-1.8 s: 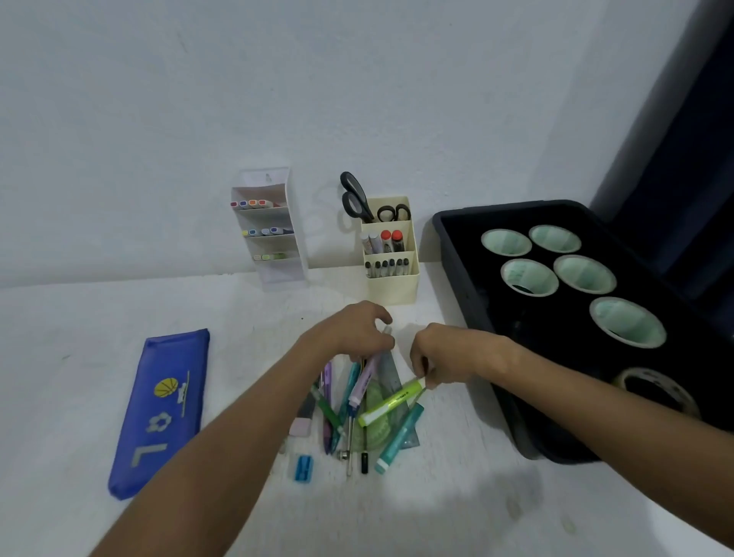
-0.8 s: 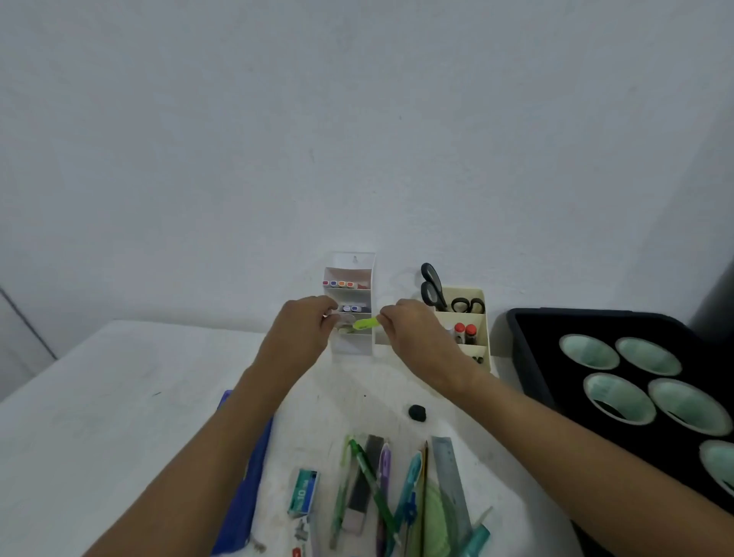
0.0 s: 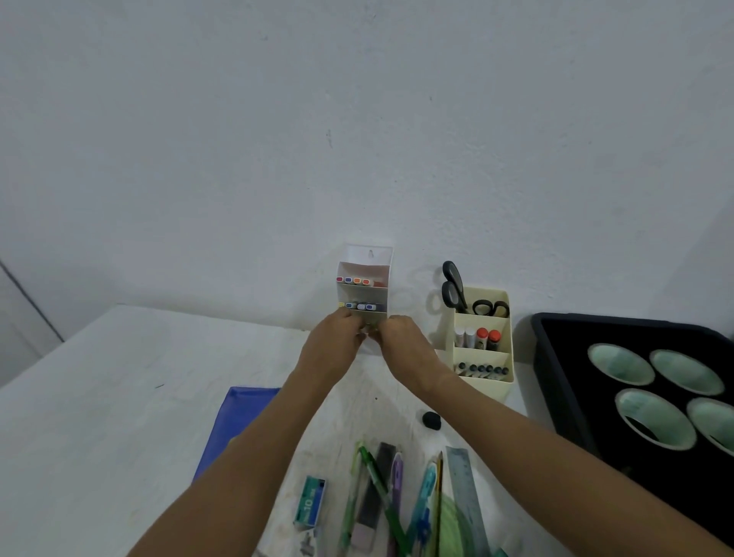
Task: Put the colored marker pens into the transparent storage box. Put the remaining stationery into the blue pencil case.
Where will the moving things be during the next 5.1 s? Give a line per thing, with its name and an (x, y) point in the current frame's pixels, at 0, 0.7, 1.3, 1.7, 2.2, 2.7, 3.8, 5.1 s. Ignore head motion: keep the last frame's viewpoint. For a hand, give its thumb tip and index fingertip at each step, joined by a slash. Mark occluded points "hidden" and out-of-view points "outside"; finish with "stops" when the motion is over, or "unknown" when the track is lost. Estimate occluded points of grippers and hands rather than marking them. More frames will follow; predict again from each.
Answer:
teal marker: outside outside outside (476, 523) (382, 328) (363, 325) stops
blue pencil case: (232, 430) (232, 430) (232, 430) (232, 430) (232, 430) (232, 430) (242, 460) (567, 502)
translucent grey-blue ruler: (467, 504) (467, 504) (467, 504) (467, 504) (467, 504) (467, 504) (467, 504) (474, 527)
left hand: (363, 328)/(368, 319) (355, 412)/(349, 400) (348, 426)/(343, 400) (354, 425)/(340, 394) (349, 422)/(342, 387) (349, 421)/(342, 386) (273, 456)/(242, 463) (489, 462)/(470, 502)
right hand: (377, 333)/(372, 336) (430, 459)/(423, 439) outside/(498, 544) (489, 469)/(477, 461) (389, 319)/(397, 338) (359, 323)/(365, 319) (313, 429)/(314, 416) (605, 500)/(589, 480)

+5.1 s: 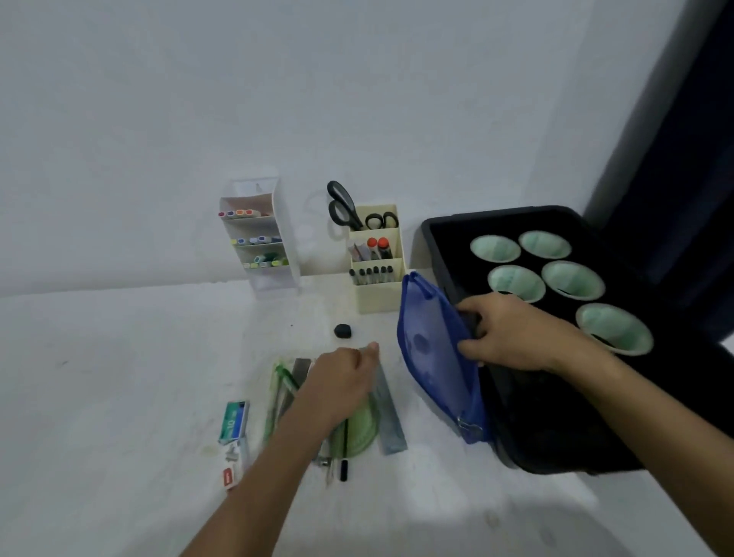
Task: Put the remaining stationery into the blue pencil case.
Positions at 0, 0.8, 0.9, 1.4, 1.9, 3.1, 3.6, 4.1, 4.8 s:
blue pencil case: (442, 358) (419, 358) (419, 356) (427, 359) (421, 365) stops
translucent grey-blue ruler: (385, 404) (368, 369) (383, 364) (419, 341) (418, 353) (415, 349) hidden hidden hidden
green protractor: (360, 427) (360, 427) (360, 427) (360, 427) (360, 425) (364, 352) (417, 346) (415, 359) (418, 363)
yellow and black pencil: (345, 440) (345, 440) (345, 440) (345, 440) (345, 440) (345, 440) (345, 440) (345, 440) (354, 374)
left hand: (377, 343)/(367, 380) (368, 334)/(365, 358) (382, 336)/(383, 354) (411, 334)/(412, 344) (384, 420)/(346, 399) (365, 337)/(359, 333) (417, 353)/(408, 352) (357, 373)/(348, 380) (362, 354)/(345, 369)
right hand: (460, 344)/(450, 333) (429, 319)/(434, 335) (430, 318)/(436, 337) (432, 320)/(437, 337) (434, 321)/(437, 334) (432, 320)/(433, 333) (431, 321)/(429, 327) (434, 322)/(436, 335) (428, 325)/(428, 328)

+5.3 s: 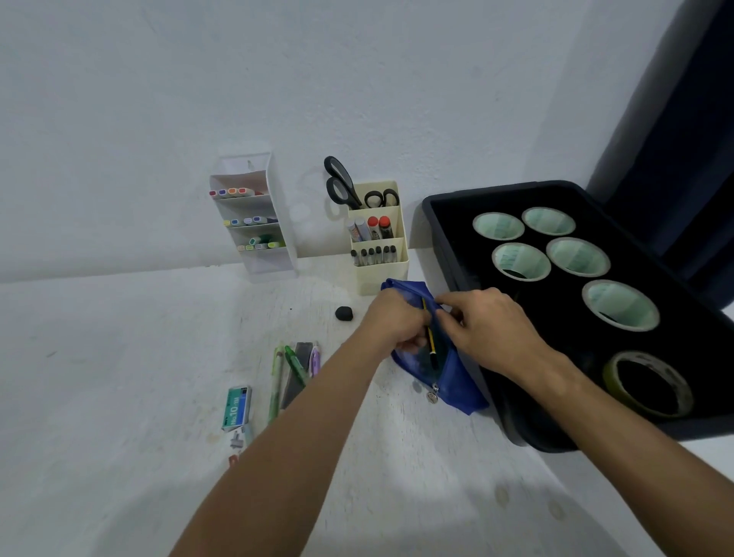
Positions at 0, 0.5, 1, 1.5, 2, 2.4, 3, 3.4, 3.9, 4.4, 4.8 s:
turquoise pen: (340, 374) (340, 374) (343, 380) (367, 315) (421, 331) (432, 327) (429, 333) (435, 338) (433, 337) stops
dark green pen: (301, 366) (301, 366) (301, 366) (301, 366) (301, 366) (301, 366) (325, 394) (329, 390) (438, 346) (424, 351) (417, 356)
left hand: (426, 316)/(425, 327) (367, 321)/(366, 316) (349, 373)/(327, 366) (370, 292)/(361, 299) (424, 323)/(422, 331) (394, 333)/(402, 325) (315, 392)/(327, 378) (323, 378)/(331, 369) (415, 325)/(435, 323) (413, 346)/(419, 327) (340, 337)/(346, 331)
right hand: (436, 303)/(433, 307) (438, 303)/(433, 304) (439, 305)/(434, 309) (441, 302)/(444, 319) (441, 302)/(447, 318) (439, 301)/(437, 311) (431, 302)/(426, 301) (435, 304)/(432, 305) (440, 304)/(439, 313) (440, 303)/(439, 312) (436, 306)/(443, 318)

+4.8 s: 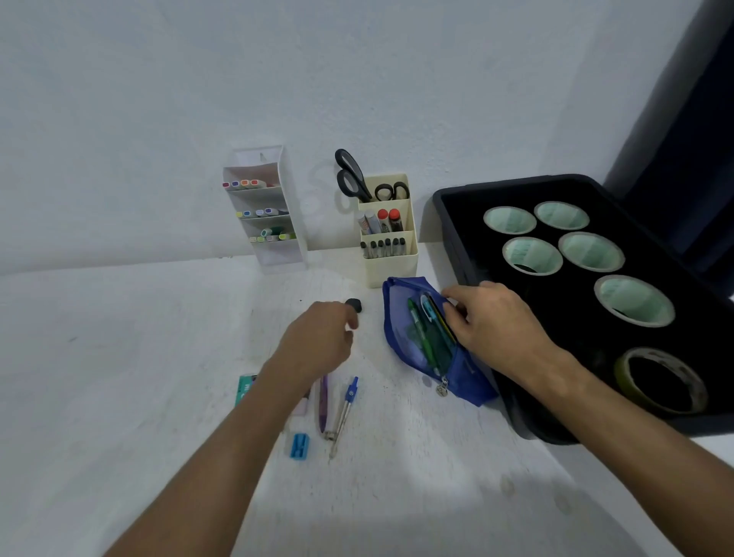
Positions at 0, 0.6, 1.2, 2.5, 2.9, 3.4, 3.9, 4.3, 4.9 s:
dark green pen: (423, 338) (418, 351) hidden (425, 344) (423, 349) (431, 356) (428, 349) stops
metal compass with blue top: (343, 416) (347, 412) (415, 331) (428, 334) (427, 335) hidden hidden hidden hidden
purple pen: (323, 400) (323, 400) (323, 400) (325, 411) (334, 381) (409, 329) (422, 323) hidden hidden
left hand: (349, 328)/(354, 322) (356, 400)/(343, 402) (411, 318)/(413, 331) (341, 344)/(338, 353) (334, 372)/(325, 357) (411, 322)/(408, 339) (388, 325)/(376, 318) (412, 313)/(416, 317) (400, 324)/(403, 327)
right hand: (445, 298)/(451, 310) (441, 298)/(431, 290) (440, 295)/(433, 284) stops

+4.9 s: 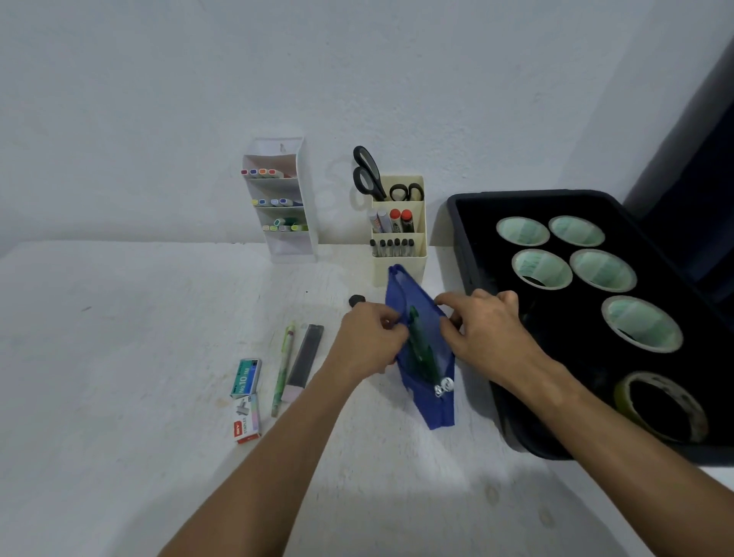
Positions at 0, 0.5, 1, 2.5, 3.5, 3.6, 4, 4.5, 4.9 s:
blue pencil case: (422, 347) (414, 346) (393, 370) (387, 349) (384, 351) (384, 351) (395, 350) (399, 347) (392, 351)
dark green pen: (420, 345) (421, 344) hidden (381, 346) (382, 346) (382, 346) hidden hidden hidden
light green pen: (282, 369) (282, 369) (280, 370) (383, 332) (388, 338) (388, 338) hidden hidden hidden
pencil lead case with pink cap: (303, 363) (303, 363) (303, 363) hidden (309, 341) (316, 332) (370, 341) (395, 321) (391, 334)
left hand: (400, 324)/(404, 327) (370, 304)/(366, 317) (301, 359)/(288, 361) (344, 323)/(346, 320) (321, 352)/(303, 358) (326, 342)/(309, 348) (376, 315)/(372, 333) (395, 323)/(387, 325) (365, 339)/(375, 332)
right hand: (440, 307)/(431, 288) (436, 308)/(424, 292) (394, 343)/(379, 335) (403, 317)/(397, 304) (407, 309)/(402, 302) (404, 310)/(399, 306) (410, 308)/(402, 311) (417, 306)/(406, 313) (403, 313)/(396, 308)

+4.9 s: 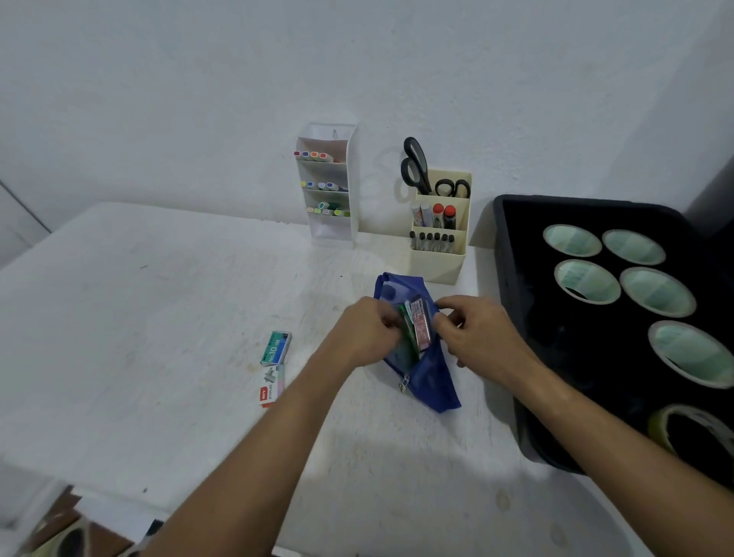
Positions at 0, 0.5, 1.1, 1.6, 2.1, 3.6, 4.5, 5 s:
blue pencil case: (419, 342) (420, 349) (418, 351) (427, 346) (430, 342) (444, 343) (434, 338) (405, 330)
small blue sharpener: (312, 406) (312, 406) (311, 412) (402, 299) (412, 297) (415, 297) (410, 295) (381, 291)
left hand: (393, 327)/(404, 323) (333, 371)/(317, 365) (321, 406)/(309, 397) (405, 299)/(397, 312) (369, 283)/(378, 280) (449, 362)/(449, 347) (384, 293)/(384, 305) (360, 279)/(343, 260)
right hand: (434, 307)/(428, 302) (442, 305)/(438, 298) (429, 311)/(430, 301) (448, 301)/(443, 299) (458, 298)/(453, 295) (456, 305)/(450, 295) (450, 306)/(445, 293) (405, 378)/(421, 316)

